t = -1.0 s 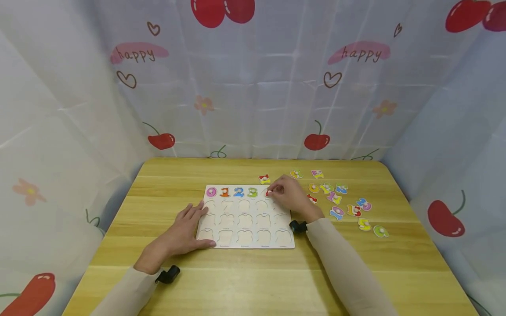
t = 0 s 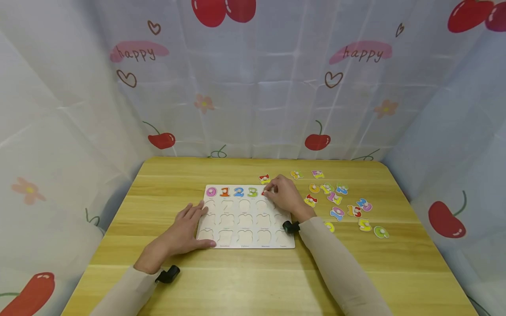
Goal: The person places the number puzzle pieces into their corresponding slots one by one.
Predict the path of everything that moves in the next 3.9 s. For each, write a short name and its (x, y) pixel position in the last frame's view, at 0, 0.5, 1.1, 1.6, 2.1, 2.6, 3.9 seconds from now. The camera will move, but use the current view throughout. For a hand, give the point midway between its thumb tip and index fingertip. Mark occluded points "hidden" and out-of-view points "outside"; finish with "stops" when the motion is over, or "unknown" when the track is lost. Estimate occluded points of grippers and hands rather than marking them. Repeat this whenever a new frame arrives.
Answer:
yellow number 5 puzzle piece: (364, 226) (364, 226) (364, 226) (364, 226) (364, 226) (364, 223) (292, 190)
right hand: (267, 193) (270, 191) (303, 191) (352, 202) (365, 221) (366, 224) (294, 194)

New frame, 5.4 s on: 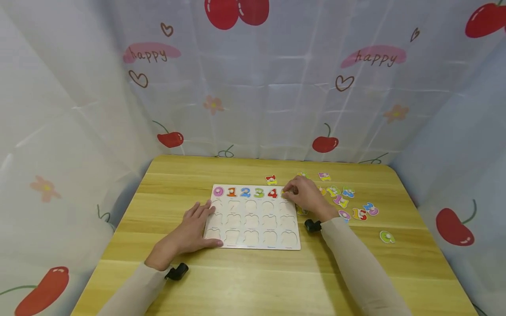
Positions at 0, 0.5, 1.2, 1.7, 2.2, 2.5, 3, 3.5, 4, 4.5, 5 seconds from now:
orange number 6 puzzle piece: hidden hidden (319, 190) (318, 191) (295, 186) (267, 191) (225, 205) (215, 206) stops
right hand: (286, 194) (304, 185) (321, 191) (320, 189) (296, 187) (267, 193) (227, 204) (216, 205) stops

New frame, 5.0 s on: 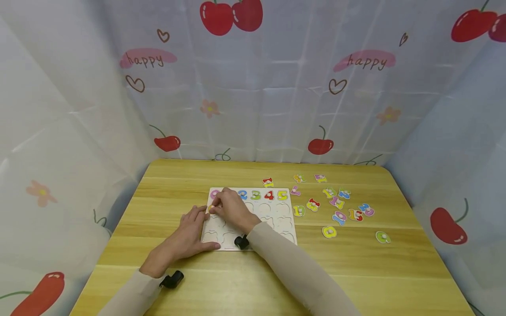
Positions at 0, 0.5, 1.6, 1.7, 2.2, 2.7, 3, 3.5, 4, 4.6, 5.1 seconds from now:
pink number 7 puzzle piece: (296, 191) (296, 191) hidden hidden (295, 191) (296, 191) (291, 191) (258, 198) (232, 208) stops
right hand: (214, 208) (216, 208) (279, 189) (285, 189) (294, 192) (296, 191) (291, 191) (260, 197) (235, 206) (232, 208) (238, 209)

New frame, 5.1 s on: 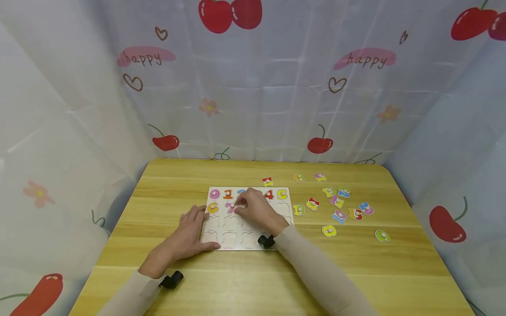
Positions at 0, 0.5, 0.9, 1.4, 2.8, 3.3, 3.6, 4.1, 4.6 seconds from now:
yellow number 8 puzzle piece: (329, 231) (329, 231) (328, 230) (327, 230) (277, 212) (251, 209) (247, 208) stops
right hand: (238, 208) (271, 208) (309, 217) (327, 228) (277, 214) (253, 209) (249, 208) stops

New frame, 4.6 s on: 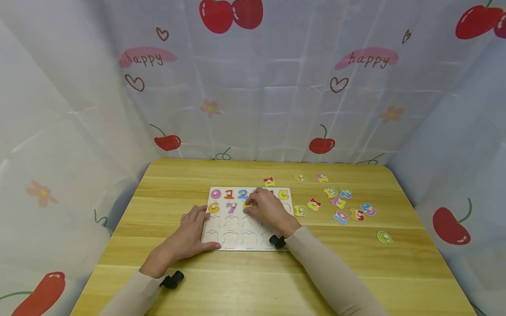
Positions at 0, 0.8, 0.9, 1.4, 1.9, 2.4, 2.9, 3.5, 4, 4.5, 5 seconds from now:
green number 9 puzzle piece: (384, 237) (384, 237) (384, 237) (384, 237) (383, 236) (382, 235) (378, 232) (354, 220) (322, 213) (294, 209) (271, 206)
right hand: (247, 209) (252, 209) (255, 209) (292, 208) (352, 218) (381, 235) (382, 233) (357, 222) (324, 213) (295, 207) (273, 208)

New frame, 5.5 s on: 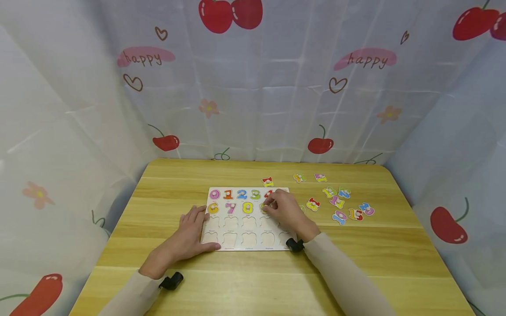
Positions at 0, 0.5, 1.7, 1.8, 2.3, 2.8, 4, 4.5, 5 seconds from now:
blue and pink number 10 puzzle piece: (339, 217) (339, 217) (339, 217) (339, 217) (338, 217) (337, 218) (301, 209) (282, 208) (282, 208)
right hand: (265, 208) (264, 209) (277, 212) (279, 211) (309, 209) (337, 220) (303, 209) (285, 209) (283, 209)

